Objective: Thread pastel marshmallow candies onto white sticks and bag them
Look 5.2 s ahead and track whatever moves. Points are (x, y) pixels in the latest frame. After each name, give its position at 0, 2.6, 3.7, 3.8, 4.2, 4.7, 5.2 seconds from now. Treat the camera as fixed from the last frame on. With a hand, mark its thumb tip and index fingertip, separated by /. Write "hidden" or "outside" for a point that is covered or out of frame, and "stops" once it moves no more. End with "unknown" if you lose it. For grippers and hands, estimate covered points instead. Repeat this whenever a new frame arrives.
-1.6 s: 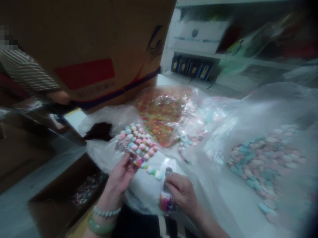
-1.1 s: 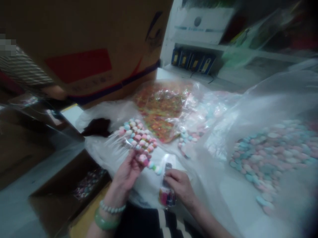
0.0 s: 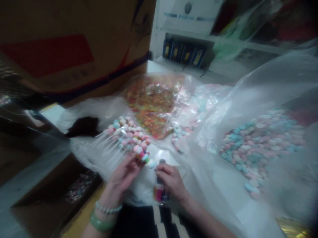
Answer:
pastel marshmallow skewer: (144, 157) (144, 164) (155, 157) (154, 155) (156, 155) (161, 158) (163, 159)
clear printed candy bag: (136, 151) (145, 163) (155, 155) (155, 154) (156, 154) (162, 156) (164, 158)
gold twist tie: hidden hidden hidden hidden (170, 172) (163, 171) (160, 172)
left hand: (139, 151)/(139, 146) (152, 177)/(154, 186) (154, 166)/(151, 172) (154, 166)/(152, 171) (160, 168)/(157, 172) (160, 167)/(155, 173) (160, 169)/(155, 177)
right hand: (157, 172)/(157, 177) (152, 171)/(152, 163) (180, 164)/(176, 168) (181, 161)/(178, 166) (175, 167)/(173, 172) (167, 174)/(165, 176) (163, 173)/(162, 174)

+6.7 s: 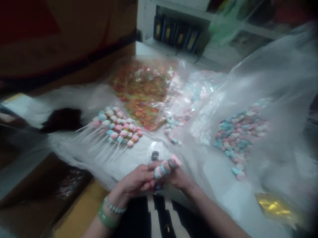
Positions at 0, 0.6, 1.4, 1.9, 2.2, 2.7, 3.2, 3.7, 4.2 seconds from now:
pastel marshmallow skewer: (165, 168) (146, 155) (114, 199) hidden hidden hidden hidden hidden hidden
clear printed candy bag: (166, 167) (146, 155) (113, 199) hidden hidden hidden hidden hidden hidden
small pile of gold twist ties: (168, 170) (168, 170) (168, 170) (168, 166) (168, 163) (173, 161) stops
left hand: (159, 173)/(155, 182) (142, 161)/(148, 163) (107, 204)/(115, 194) unknown
right hand: (152, 181)/(148, 170) (142, 156)/(147, 164) (128, 195)/(133, 198) (163, 165)/(161, 166) (173, 165)/(168, 167) (168, 174)/(165, 173) (172, 173)/(171, 176) (161, 172)/(160, 172) (170, 180)/(168, 182)

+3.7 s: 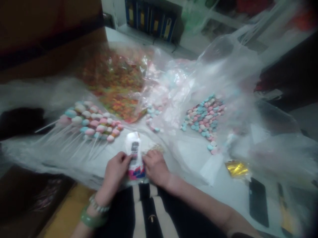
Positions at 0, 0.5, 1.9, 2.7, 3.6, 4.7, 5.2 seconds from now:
clear printed candy bag: (135, 156) (134, 157) (109, 152) (87, 166) (52, 177) (90, 151) (97, 153)
pastel marshmallow skewer: (115, 133) (115, 133) (115, 133) (115, 133) (115, 134) (118, 156) (122, 161)
left hand: (132, 155)/(127, 163) (134, 155)/(126, 163) (124, 155)/(123, 153) (101, 155)/(105, 158) (71, 165)/(69, 167) (97, 142)/(100, 140) (108, 147)/(111, 151)
right hand: (145, 162)/(144, 163) (153, 168)/(152, 170) (124, 163)/(129, 160) (114, 165)/(118, 171) (100, 145)/(101, 146) (136, 169)/(136, 172) (133, 167)/(133, 172)

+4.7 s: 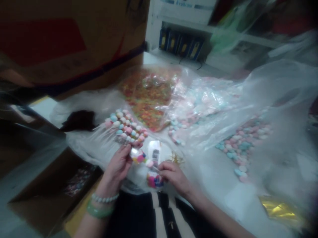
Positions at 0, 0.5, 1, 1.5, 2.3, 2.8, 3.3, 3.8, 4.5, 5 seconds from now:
clear printed candy bag: (130, 149) (134, 153) (137, 154) (123, 147) (127, 147) (120, 149) (133, 154) (138, 158) (124, 148) (128, 148)
pastel marshmallow skewer: (143, 159) (146, 163) (145, 164) (150, 156) (146, 158) (147, 159) (144, 164) (142, 165) (147, 161) (148, 158)
left hand: (131, 143)/(134, 141) (139, 149)/(139, 153) (139, 151)/(139, 151) (125, 146)/(126, 143) (126, 145)/(127, 143) (120, 146)/(122, 147) (137, 151)/(141, 151) (139, 153)/(140, 152) (122, 148)/(124, 144) (127, 148)/(128, 146)
right hand: (161, 174)/(161, 178) (157, 172)/(156, 177) (153, 173)/(153, 177) (164, 171)/(166, 175) (165, 171)/(163, 178) (162, 171)/(163, 176) (159, 174)/(159, 179) (154, 174)/(153, 178) (162, 174)/(162, 175) (162, 170)/(161, 174)

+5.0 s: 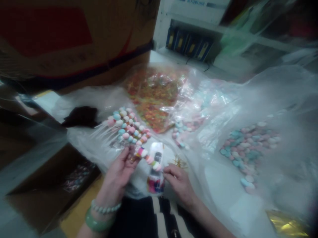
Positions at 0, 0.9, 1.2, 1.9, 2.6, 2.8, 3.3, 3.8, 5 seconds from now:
pastel marshmallow skewer: (150, 160) (148, 161) (146, 162) (143, 161) (144, 159) stops
left hand: (129, 149)/(130, 146) (142, 150)/(143, 149) (138, 150)/(141, 149) (138, 153)/(139, 146) (137, 149)/(141, 149) (135, 149)/(138, 150) (137, 151)/(140, 149) (137, 148)/(137, 144) (136, 145)/(136, 145)
right hand: (164, 174)/(163, 179) (160, 173)/(159, 177) (157, 178)/(159, 177) (154, 177)/(153, 177) (155, 175)/(156, 173) (156, 173)/(158, 172) (153, 175)/(152, 177) (151, 177)/(151, 178) (153, 170)/(151, 172)

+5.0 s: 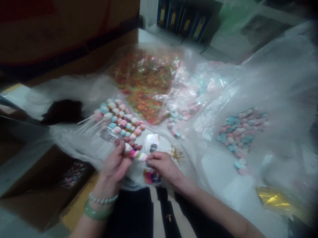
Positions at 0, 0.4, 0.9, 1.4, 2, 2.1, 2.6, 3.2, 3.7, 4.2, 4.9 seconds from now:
clear printed candy bag: (118, 142) (116, 145) (121, 147) (119, 147) (122, 145) (120, 148) (123, 149) (122, 146) (122, 147) (116, 145) (110, 149)
pastel marshmallow skewer: (135, 153) (133, 154) (136, 153) (136, 154) (137, 157) (137, 156) (137, 153) (136, 154) (135, 154) (127, 153) (127, 156)
left hand: (127, 140)/(127, 140) (124, 141)/(126, 143) (130, 142)/(131, 144) (127, 141)/(129, 142) (129, 142)/(132, 144) (130, 142)/(132, 144) (132, 143)/(135, 144) (132, 141)/(134, 143) (134, 144)/(134, 145) (123, 139)/(125, 141) (118, 141)/(119, 141)

